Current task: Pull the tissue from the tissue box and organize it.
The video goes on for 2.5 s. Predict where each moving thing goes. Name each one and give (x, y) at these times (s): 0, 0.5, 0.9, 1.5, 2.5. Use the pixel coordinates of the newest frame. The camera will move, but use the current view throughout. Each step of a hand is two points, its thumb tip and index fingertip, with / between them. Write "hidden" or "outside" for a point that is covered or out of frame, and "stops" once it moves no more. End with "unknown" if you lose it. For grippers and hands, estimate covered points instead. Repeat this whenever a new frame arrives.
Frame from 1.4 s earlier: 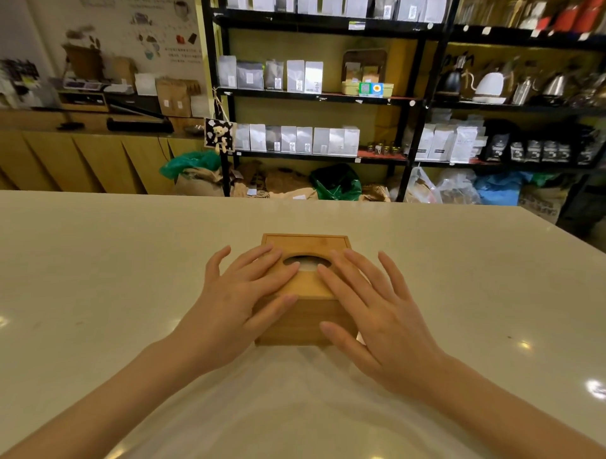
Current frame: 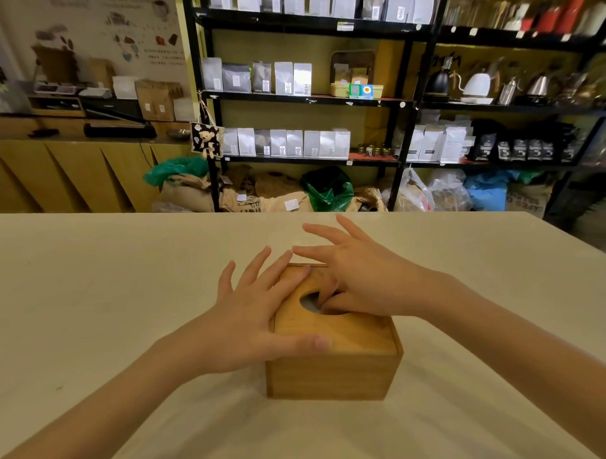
white tissue: (315, 304) (316, 304) (329, 296) (326, 284) (331, 274)
left hand: (325, 344)/(317, 257) (328, 341)/(314, 256) (332, 342)/(332, 271) (316, 281)/(315, 273) (301, 244)/(298, 221)
right hand: (302, 304)/(306, 310) (309, 298)/(308, 305) (319, 269)/(311, 268) (332, 310)/(318, 287) (346, 270)/(350, 236)

